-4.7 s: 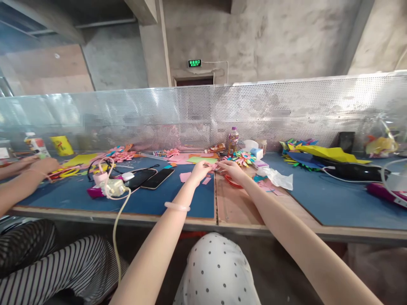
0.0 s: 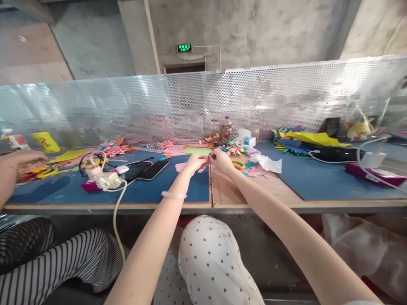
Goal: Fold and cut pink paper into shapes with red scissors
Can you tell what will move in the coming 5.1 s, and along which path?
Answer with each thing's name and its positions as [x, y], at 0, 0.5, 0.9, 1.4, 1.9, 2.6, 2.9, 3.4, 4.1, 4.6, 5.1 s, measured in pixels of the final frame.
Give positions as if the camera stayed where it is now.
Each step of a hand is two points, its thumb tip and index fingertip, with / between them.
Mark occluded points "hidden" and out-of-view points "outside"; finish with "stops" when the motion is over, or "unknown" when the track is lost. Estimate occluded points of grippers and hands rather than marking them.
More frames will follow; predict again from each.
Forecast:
left hand: [211, 160]/[211, 161] [211, 157]/[211, 158] [206, 153]/[208, 153] [209, 153]/[209, 152] [208, 151]/[208, 152] [212, 157]/[213, 155] [213, 157]/[214, 156] [211, 154]/[212, 157] [210, 158]/[210, 161] [212, 159]/[213, 159] [213, 161]/[212, 163]
right hand: [211, 157]/[211, 159] [211, 157]/[210, 159] [209, 159]/[204, 152] [211, 155]/[204, 153] [210, 156]/[203, 151] [209, 155]/[208, 156] [210, 155]/[210, 156] [211, 152]/[209, 156] [208, 157]/[210, 162] stops

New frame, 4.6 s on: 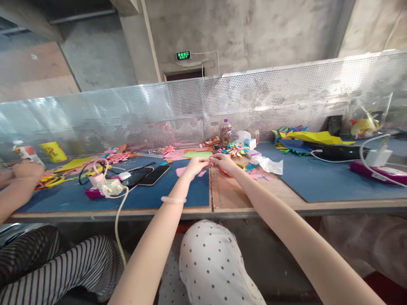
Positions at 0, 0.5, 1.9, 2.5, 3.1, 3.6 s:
small folded pink paper piece: [210, 159] [211, 162] [197, 165] stops
left hand: [212, 162]/[213, 162] [212, 165]/[212, 167] [191, 167]/[189, 169] [195, 168]/[190, 172] stops
right hand: [210, 159]/[211, 163] [210, 162]/[211, 165] [200, 162]/[204, 165] [204, 168]/[208, 169] [207, 170]/[207, 165] [210, 164]/[209, 162]

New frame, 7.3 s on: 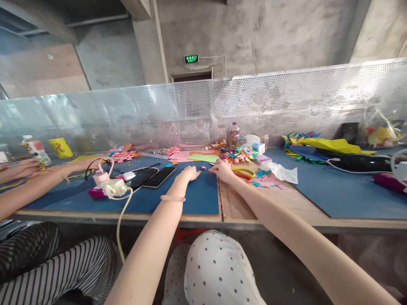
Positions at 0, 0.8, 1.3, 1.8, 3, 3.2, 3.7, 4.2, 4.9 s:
narrow pink paper strip: [212, 171] [213, 173] [213, 174] [214, 174] [242, 156] hidden hidden hidden hidden
left hand: [202, 172]/[197, 173] [201, 172]/[197, 173] [200, 171]/[209, 172] [202, 173]/[210, 173] [205, 163]/[209, 163] [195, 164]/[197, 164] [197, 170]/[193, 171] [202, 172]/[202, 173] [205, 171]/[203, 174]
right hand: [209, 168]/[210, 172] [211, 174]/[210, 174] [216, 177]/[213, 176] [215, 177]/[212, 176] [241, 154]/[239, 158] [258, 165]/[258, 164] [258, 159]/[258, 158] [248, 158]/[248, 158] [222, 166]/[220, 165]

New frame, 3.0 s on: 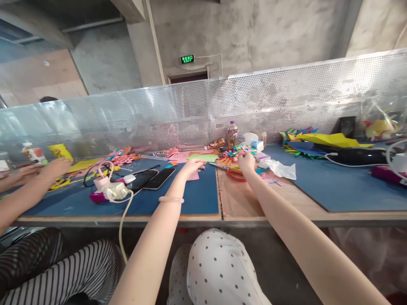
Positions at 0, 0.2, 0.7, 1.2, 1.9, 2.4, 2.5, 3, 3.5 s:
left hand: [204, 163]/[208, 163] [194, 164]/[196, 165] [196, 170]/[193, 171] [202, 172]/[202, 173] [204, 171]/[203, 174] [208, 169]/[209, 171] [206, 168]/[206, 171] [200, 173]/[194, 177] [200, 174]/[198, 175]
right hand: [239, 152]/[238, 157] [257, 163]/[257, 162] [256, 157]/[256, 156] [246, 156]/[246, 156] [220, 165]/[219, 165] [208, 174]/[210, 170] [210, 172]/[209, 171] [206, 174]/[206, 175] [209, 169]/[209, 170]

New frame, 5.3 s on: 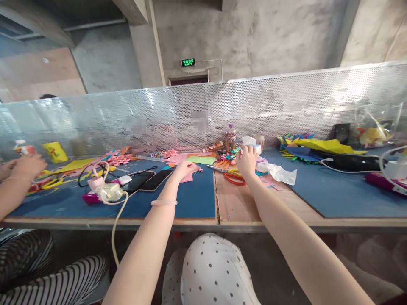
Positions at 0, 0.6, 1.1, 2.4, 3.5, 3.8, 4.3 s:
right hand: [241, 152]/[240, 147] [205, 167]/[204, 169] [211, 165]/[209, 165] [212, 165]/[209, 168] [213, 165]/[210, 166] [213, 167]/[211, 170] [222, 157]/[220, 161]

